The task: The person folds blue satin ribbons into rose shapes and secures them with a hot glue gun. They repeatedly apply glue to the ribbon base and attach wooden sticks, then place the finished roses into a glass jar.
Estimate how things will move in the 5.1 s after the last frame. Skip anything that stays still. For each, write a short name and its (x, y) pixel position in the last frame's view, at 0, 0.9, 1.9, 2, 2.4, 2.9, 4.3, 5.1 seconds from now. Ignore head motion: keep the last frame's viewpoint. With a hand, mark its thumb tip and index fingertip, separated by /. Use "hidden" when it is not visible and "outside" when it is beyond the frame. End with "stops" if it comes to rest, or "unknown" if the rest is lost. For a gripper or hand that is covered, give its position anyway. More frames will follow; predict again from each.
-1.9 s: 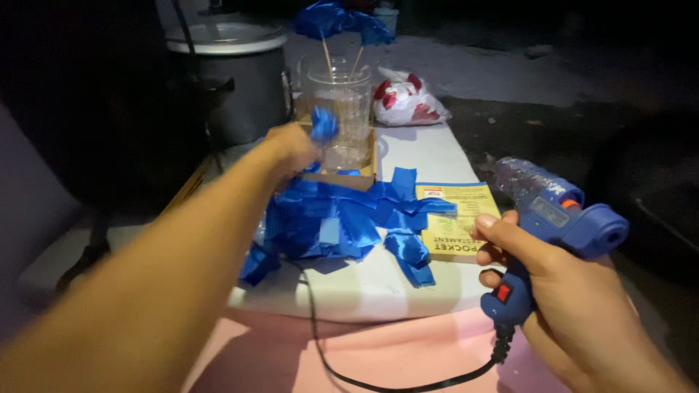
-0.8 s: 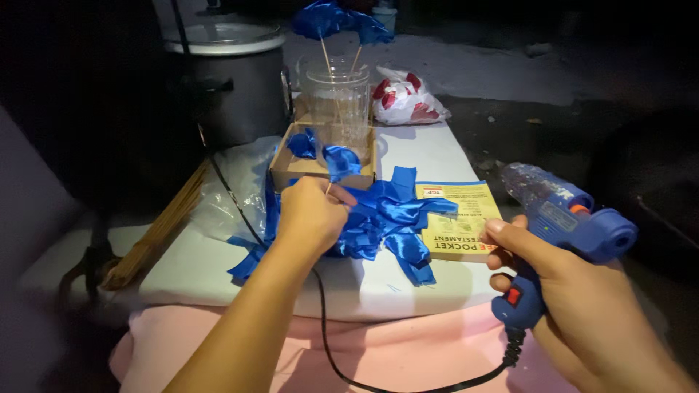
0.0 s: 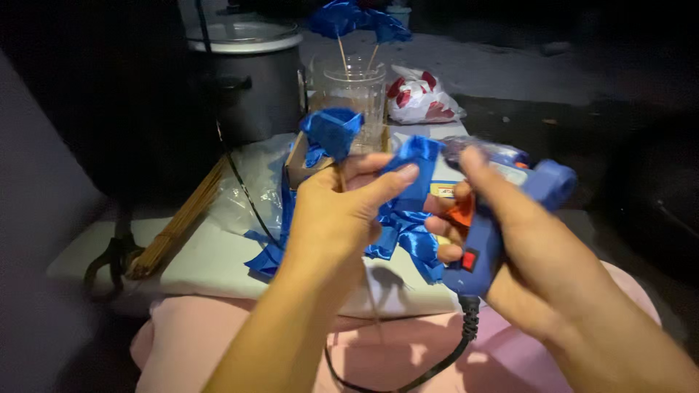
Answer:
blue hot glue gun: (497, 191) (540, 154) (495, 195) (493, 195) (510, 162) (523, 151) (562, 111) (519, 123)
blue ribbon rose on a wooden stick: (332, 131) (248, 136) (193, 116) (193, 116) (254, 139) (333, 179) (383, 149) (392, 157)
folded blue ribbon petal: (413, 172) (381, 170) (338, 141) (338, 141) (399, 161) (486, 170) (449, 161) (413, 174)
left hand: (405, 182)/(390, 174) (369, 180)/(362, 187) (329, 144)/(321, 146) (328, 147)/(325, 152) (369, 149)/(375, 173) (408, 190)/(429, 203) (373, 203)/(380, 190) (392, 182)/(384, 212)
right hand: (480, 167)/(461, 200) (485, 141)/(471, 174) (460, 192)/(483, 245) (457, 202)/(482, 252) (471, 178)/(459, 181) (491, 163)/(462, 167) (470, 142)/(503, 116) (415, 140)/(451, 130)

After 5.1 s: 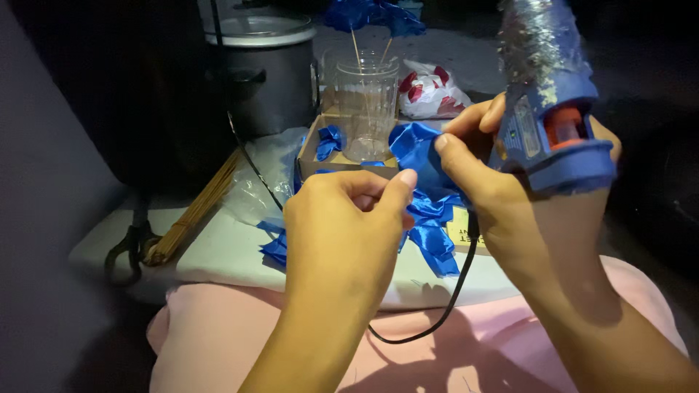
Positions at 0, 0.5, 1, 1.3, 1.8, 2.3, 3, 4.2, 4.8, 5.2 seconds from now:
blue hot glue gun: (546, 115) (508, 108) (583, 112) (546, 141) (557, 121) (512, 137) (490, 173) (527, 169) (621, 151) (588, 168)
blue ribbon rose on a wooden stick: (413, 150) (421, 161) (375, 145) (367, 135) (388, 134) (399, 165) (399, 194) (429, 192) (344, 36) (374, 150)
folded blue ribbon petal: (435, 166) (439, 183) (377, 151) (371, 146) hidden hidden hidden hidden hidden hidden
left hand: (412, 174)/(402, 205) (417, 181)/(402, 205) (347, 128)/(361, 192) (342, 133)/(356, 195) (360, 134)/(355, 208) (365, 143)/(400, 191) (378, 185)/(378, 213) (428, 232)/(443, 222) (390, 69)/(390, 81) (360, 163)/(347, 171)
right hand: (437, 132)/(475, 121) (421, 155)/(445, 134) (465, 159)/(498, 147) (416, 179)/(462, 166) (429, 155)/(475, 139) (431, 171)/(436, 167) (427, 194)/(413, 193) (452, 192)/(444, 202) (551, 157)/(539, 160) (531, 177)/(519, 183)

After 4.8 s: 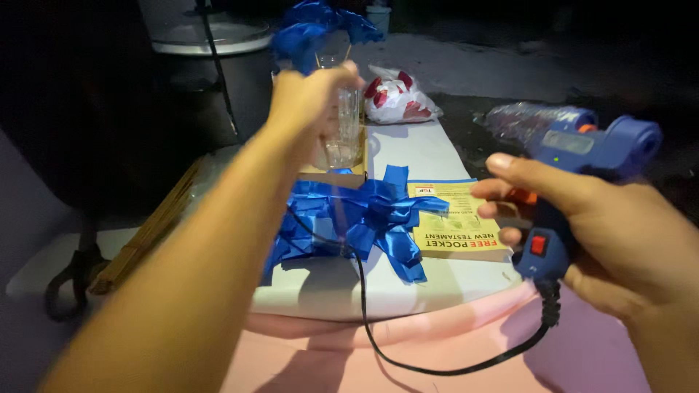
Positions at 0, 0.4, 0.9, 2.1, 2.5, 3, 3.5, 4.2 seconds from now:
blue hot glue gun: (568, 153) (540, 170) (535, 175) (504, 167) (463, 209) (460, 196) (462, 209) (483, 169)
blue ribbon rose on a wooden stick: (300, 46) (345, 157) (326, 65) (284, 189) (204, 195) (174, 185) (144, 178) (297, 198)
folded blue ribbon petal: hidden hidden (348, 112) (398, 208) (327, 189) (315, 179) (293, 159) (426, 185)
left hand: (349, 78)/(351, 89) (331, 170)/(318, 179) (334, 110)/(320, 105) (384, 223)/(373, 222) (317, 201)/(314, 209) (302, 187)/(293, 180) (279, 172)/(277, 173) (372, 197)/(398, 210)
right hand: (505, 162)/(495, 164) (488, 182)/(478, 186) (482, 184)/(474, 194) (427, 201)/(452, 177) (435, 211)/(444, 254) (423, 197)/(449, 246) (422, 211)/(443, 258) (442, 176)/(434, 173)

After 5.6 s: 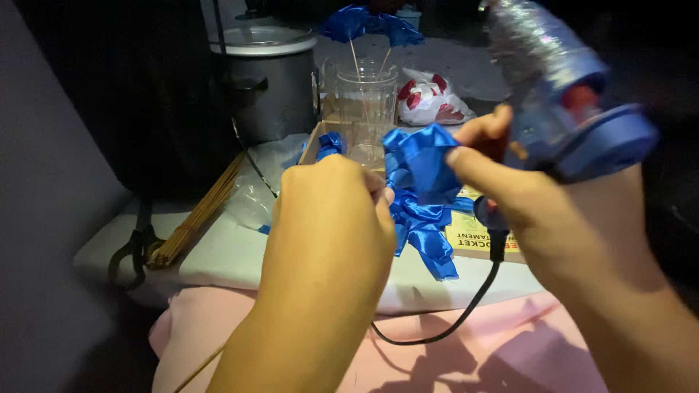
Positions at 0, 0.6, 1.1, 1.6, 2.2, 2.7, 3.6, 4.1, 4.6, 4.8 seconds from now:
blue hot glue gun: (557, 109) (533, 105) (505, 111) (494, 125) (554, 148) (533, 146) (533, 170) (491, 211) (496, 204) (496, 202)
blue ribbon rose on a wooden stick: (408, 156) (415, 156) (425, 167) (417, 186) (369, 148) (371, 148) (413, 198) (392, 230) (394, 219) (400, 222)
folded blue ribbon petal: (434, 164) (431, 173) (438, 187) (424, 203) (363, 157) (373, 159) hidden hidden hidden hidden
left hand: (388, 187)/(381, 185) (410, 180)/(388, 203) (409, 188)/(396, 226) (386, 160)/(407, 240) (335, 136)/(355, 216) (341, 129)/(349, 224) (400, 184)/(389, 207) (366, 220)/(358, 229) (367, 222)/(368, 241) (374, 210)/(377, 232)
right hand: (458, 158)/(480, 140) (440, 160)/(456, 147) (417, 159)/(436, 151) (415, 185)/(436, 162) (422, 202)/(465, 188) (418, 179)/(443, 169) (445, 206)/(472, 200) (426, 239)/(434, 234) (441, 233)/(443, 229) (429, 210)/(432, 212)

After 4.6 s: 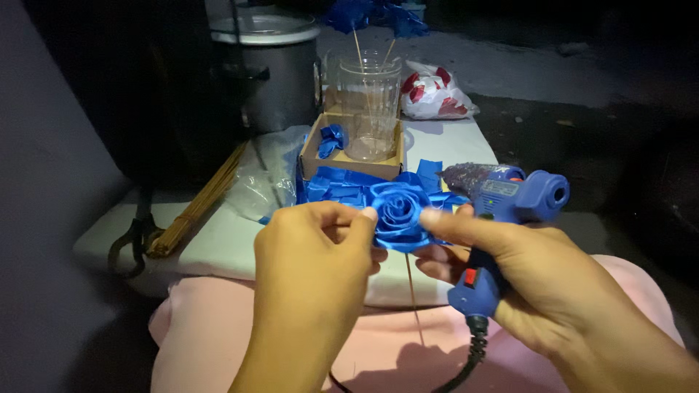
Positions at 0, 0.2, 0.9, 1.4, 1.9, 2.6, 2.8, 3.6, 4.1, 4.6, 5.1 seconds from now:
blue hot glue gun: (502, 199) (502, 197) (493, 202) (503, 205) (512, 179) (561, 144) (529, 143) (521, 111) (510, 103) (638, 134) (617, 171)
blue ribbon rose on a wooden stick: (398, 213) (403, 216) (406, 229) (422, 219) (431, 190) (364, 101) (409, 133) (415, 147) (412, 151) (318, 140) (413, 191)
left hand: (370, 215)/(371, 235) (377, 204)/(379, 226) (390, 231)/(394, 250) (386, 200)/(394, 234) (440, 252)/(440, 229) (381, 145)/(404, 164) (414, 185)/(434, 207) (413, 191)/(414, 210) (411, 206)/(434, 205) (339, 176)/(338, 198) (411, 215)/(401, 209)
right hand: (445, 228)/(447, 223) (433, 203)/(436, 206) (435, 238)/(446, 225) (458, 214)/(458, 222) (463, 170)/(458, 186) (505, 139)/(493, 146) (465, 159)/(448, 163) (425, 167)/(440, 138) (398, 173)/(438, 129) (570, 117)/(585, 121) (552, 163)/(562, 165)

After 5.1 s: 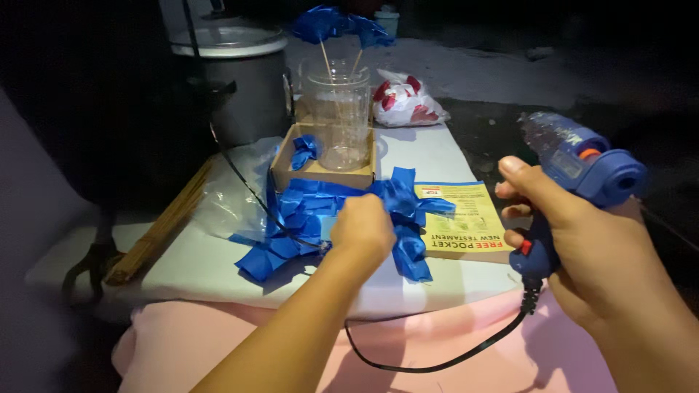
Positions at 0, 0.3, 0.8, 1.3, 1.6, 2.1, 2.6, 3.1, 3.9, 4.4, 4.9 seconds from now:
blue hot glue gun: (573, 172) (520, 177) (482, 175) (474, 169) (462, 173) (461, 192) (489, 166) (512, 151) (490, 121) (478, 119) (471, 116)
blue ribbon rose on a wooden stick: (389, 199) (346, 131) (315, 139) (249, 136) (267, 137) (213, 107) (259, 126) (341, 155) (373, 169) (370, 179) (384, 173)
folded blue ribbon petal: hidden (390, 137) (389, 177) (339, 172) (347, 172) (313, 143) (349, 146) (437, 146) (394, 179) (396, 196) (410, 197)
left hand: (388, 223)/(378, 217) (393, 159)/(391, 164) (386, 173)/(380, 166) (324, 172)/(322, 174) (337, 177)/(327, 175) (301, 148)/(290, 145) (326, 141)/(341, 168) (385, 183)/(400, 203) (370, 210)/(363, 209) (379, 206)/(369, 244) (390, 182)/(374, 215)
right hand: (513, 167)/(524, 168) (472, 177)/(472, 183) (412, 185)/(426, 188) (452, 153)/(440, 217) (426, 161)/(441, 229) (427, 188)/(455, 251) (446, 167)/(430, 186) (462, 156)/(460, 153) (414, 180)/(440, 154) (401, 195)/(426, 165) (386, 168)/(409, 149)

